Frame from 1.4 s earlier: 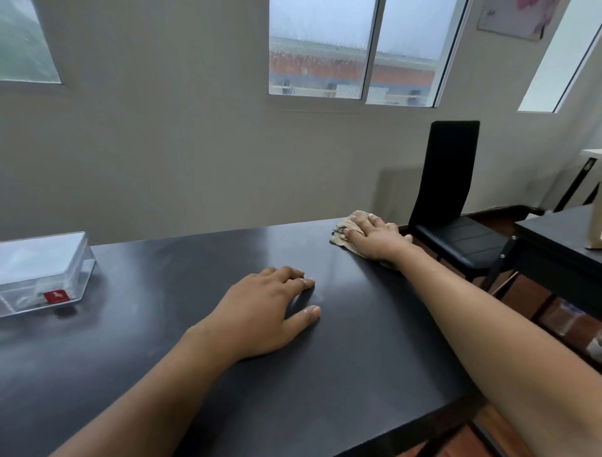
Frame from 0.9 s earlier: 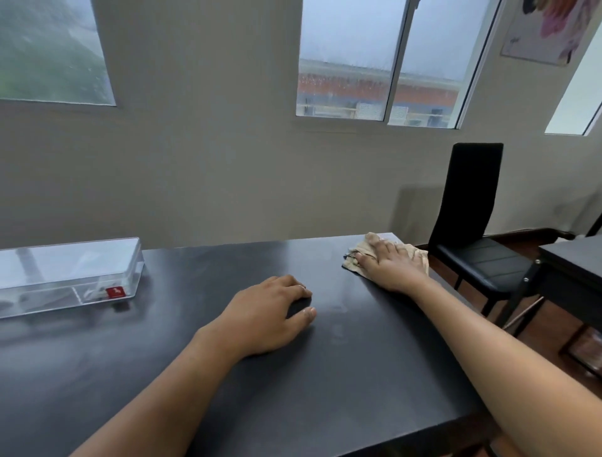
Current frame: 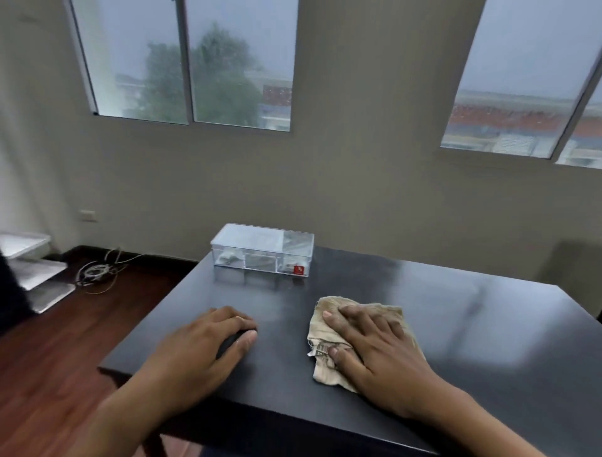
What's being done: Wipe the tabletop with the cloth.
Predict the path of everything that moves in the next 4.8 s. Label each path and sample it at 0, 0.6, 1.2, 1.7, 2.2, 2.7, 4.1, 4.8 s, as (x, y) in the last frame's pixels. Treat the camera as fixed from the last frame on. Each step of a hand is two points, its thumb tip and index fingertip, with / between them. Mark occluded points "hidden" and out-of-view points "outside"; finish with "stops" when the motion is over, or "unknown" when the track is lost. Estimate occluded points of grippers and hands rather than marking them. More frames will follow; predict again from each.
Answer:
beige cloth: (359, 339) (200, 349) (406, 342) (493, 392) outside (456, 290) (533, 355) outside
left hand: (254, 331)/(262, 324) (165, 308)/(174, 284) (293, 355)/(300, 319) (400, 375)/(402, 339) (422, 336)/(420, 307) (405, 317)/(396, 299) (513, 314)/(495, 312) outside
right hand: (335, 346)/(326, 307) (157, 368)/(160, 319) (389, 345)/(378, 310) (461, 394)/(449, 345) (598, 380)/(577, 346) (434, 285)/(434, 268) (592, 321)/(589, 326) outside

